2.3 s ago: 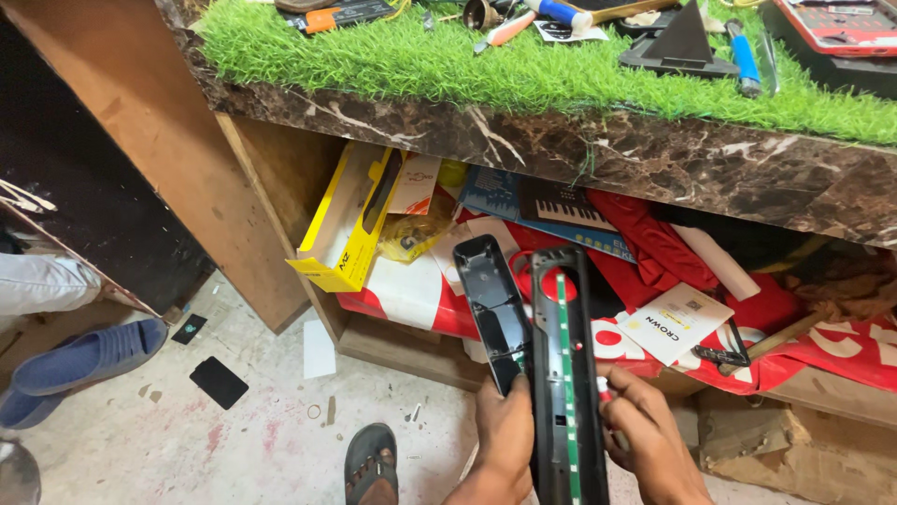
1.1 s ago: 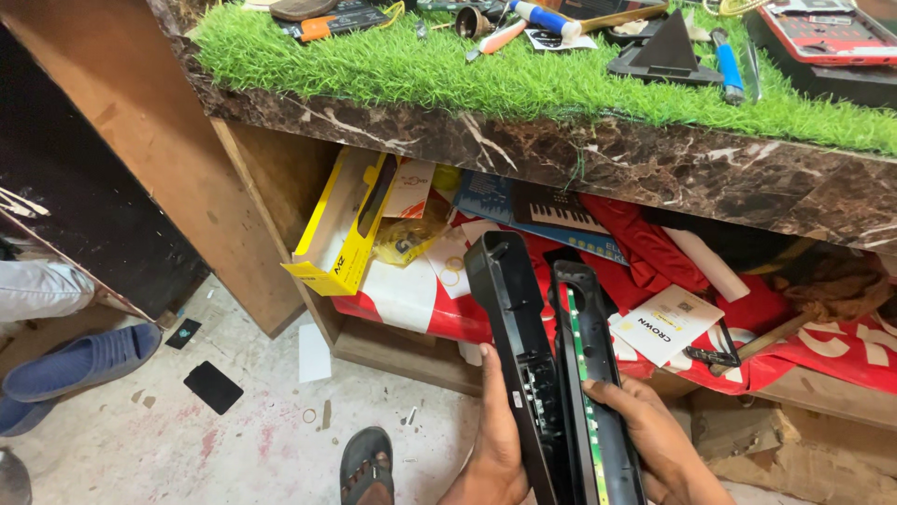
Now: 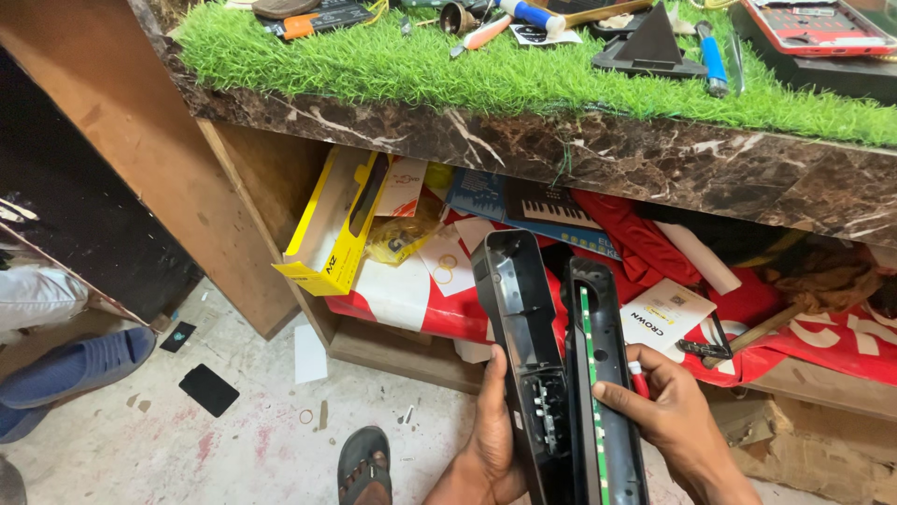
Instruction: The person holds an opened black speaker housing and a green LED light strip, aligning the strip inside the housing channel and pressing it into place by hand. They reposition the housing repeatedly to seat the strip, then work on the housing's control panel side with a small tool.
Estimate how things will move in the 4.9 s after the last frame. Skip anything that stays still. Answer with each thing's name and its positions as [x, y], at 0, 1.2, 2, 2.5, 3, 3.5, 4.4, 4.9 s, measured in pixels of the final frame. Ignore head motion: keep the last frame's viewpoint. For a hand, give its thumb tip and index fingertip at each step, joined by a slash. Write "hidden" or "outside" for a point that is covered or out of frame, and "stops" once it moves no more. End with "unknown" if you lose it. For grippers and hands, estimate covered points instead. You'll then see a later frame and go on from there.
black speaker housing shell: [541, 393] [494, 398] [486, 409] [486, 411] [489, 412] stops
black speaker panel with green LED strip: [603, 396] [545, 357] [560, 367] [564, 378] [572, 381] [573, 380] [583, 384] [579, 386]
small red screwdriver with white cap: [641, 387] [555, 450] [534, 435] stops
left hand: [493, 345]/[573, 364] [438, 384]/[487, 350] [450, 382]/[499, 360] [457, 383]/[502, 368] [471, 377]/[526, 356] [469, 374]/[517, 353] [468, 377]/[520, 347] [491, 378]/[523, 370]
right hand: [600, 388]/[603, 372] [556, 458]/[536, 417] [555, 451]/[521, 415] [553, 444]/[524, 408] [562, 446]/[534, 415] [560, 445]/[532, 413] [547, 449]/[541, 419] [560, 449]/[539, 422]

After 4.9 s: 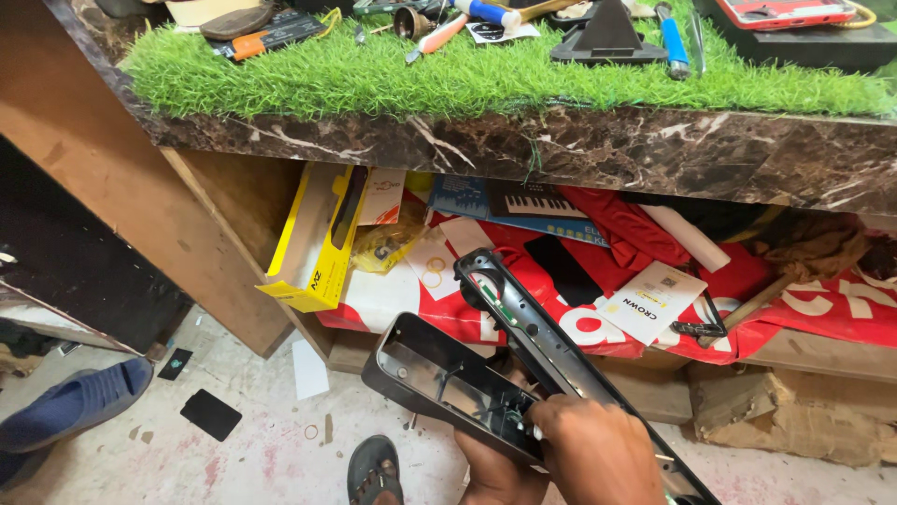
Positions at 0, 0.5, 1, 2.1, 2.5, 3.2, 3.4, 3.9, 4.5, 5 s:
black speaker housing shell: [493, 415] [496, 415] [501, 415] [501, 415] [502, 414] [510, 420] [510, 420] [513, 418] [529, 427] [531, 424]
black speaker panel with green LED strip: [577, 379] [577, 378] [582, 378] [582, 377] [583, 378] [602, 395] [602, 395] [603, 395] [594, 401] [599, 401]
small red screwdriver with white cap: [534, 429] [536, 428] [541, 430] [542, 430] [544, 430] [548, 427] [548, 427] [550, 425] [671, 382] [632, 396]
left hand: [488, 379]/[520, 368] [470, 375]/[517, 363] [485, 382]/[514, 377] [492, 373]/[524, 373] [484, 382]/[528, 371] [476, 380]/[520, 375] [476, 383]/[526, 378] [472, 377]/[523, 377] [464, 369]/[537, 363] [481, 358]/[548, 363]
right hand: [562, 444]/[539, 419] [562, 443]/[536, 413] [562, 448]/[542, 415] [566, 448]/[538, 413] [566, 445]/[537, 408] [569, 445]/[543, 419] [561, 442]/[538, 414] [556, 439]/[539, 406] [616, 369]/[625, 362] [613, 400]/[607, 386]

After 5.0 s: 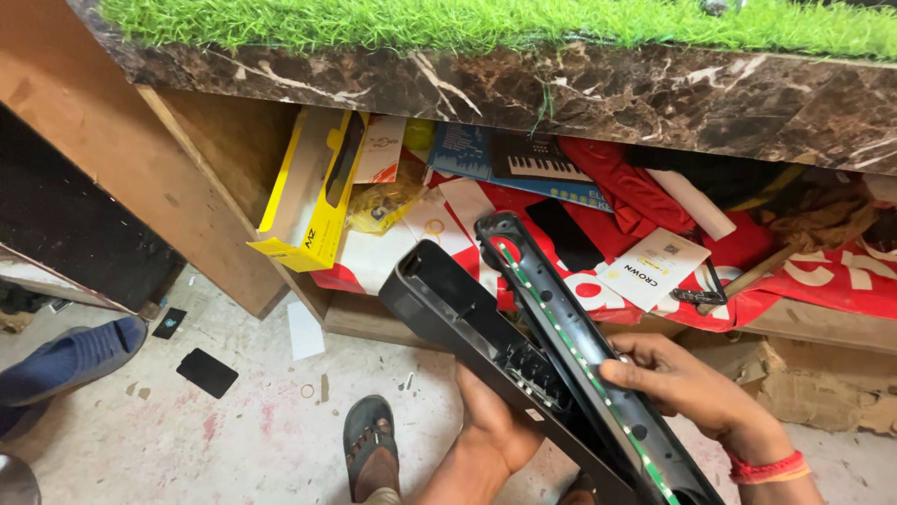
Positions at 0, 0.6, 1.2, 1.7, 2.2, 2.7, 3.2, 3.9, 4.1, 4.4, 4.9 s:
black speaker housing shell: [527, 386] [520, 380] [528, 367] [532, 364] [519, 352] [518, 358] [515, 350] stops
black speaker panel with green LED strip: [594, 365] [596, 360] [591, 364] [587, 358] [576, 346] [577, 355] [577, 347] [567, 340] stops
small red screwdriver with white cap: [628, 361] [619, 348] [614, 349] [617, 350] [620, 366] hidden hidden hidden hidden hidden hidden
left hand: [478, 320]/[546, 326] [470, 324]/[529, 328] [502, 333]/[526, 317] [514, 338]/[530, 328] [529, 360]/[510, 328] [534, 360]/[512, 327] [529, 350]/[508, 331] [523, 350]/[504, 325] [517, 349]/[508, 323] [515, 352]/[505, 324] [519, 345]/[511, 325]
right hand: [609, 364]/[603, 351] [593, 356]/[572, 362] [589, 352]/[571, 358] [586, 351]/[570, 350] [587, 364]/[574, 340] [586, 359]/[564, 349] [563, 357]/[552, 352] [552, 379]/[550, 352] [552, 371]/[553, 353] [549, 365]/[550, 350] [548, 363]/[550, 349]

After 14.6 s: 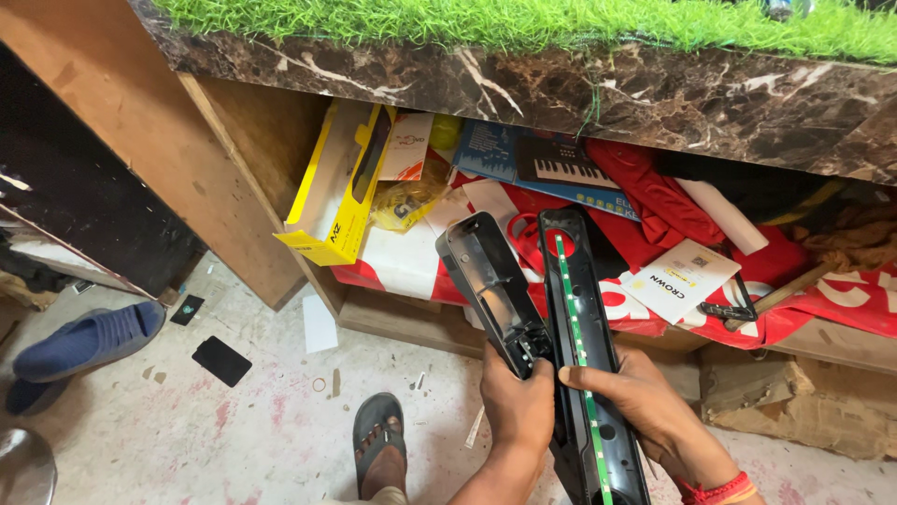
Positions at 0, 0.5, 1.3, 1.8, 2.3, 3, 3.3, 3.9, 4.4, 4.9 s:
left hand: [543, 360]/[525, 332] [539, 363]/[524, 333] [536, 361]/[514, 325] [533, 354]/[520, 327] [525, 347]/[523, 337] [541, 358]/[534, 334] stops

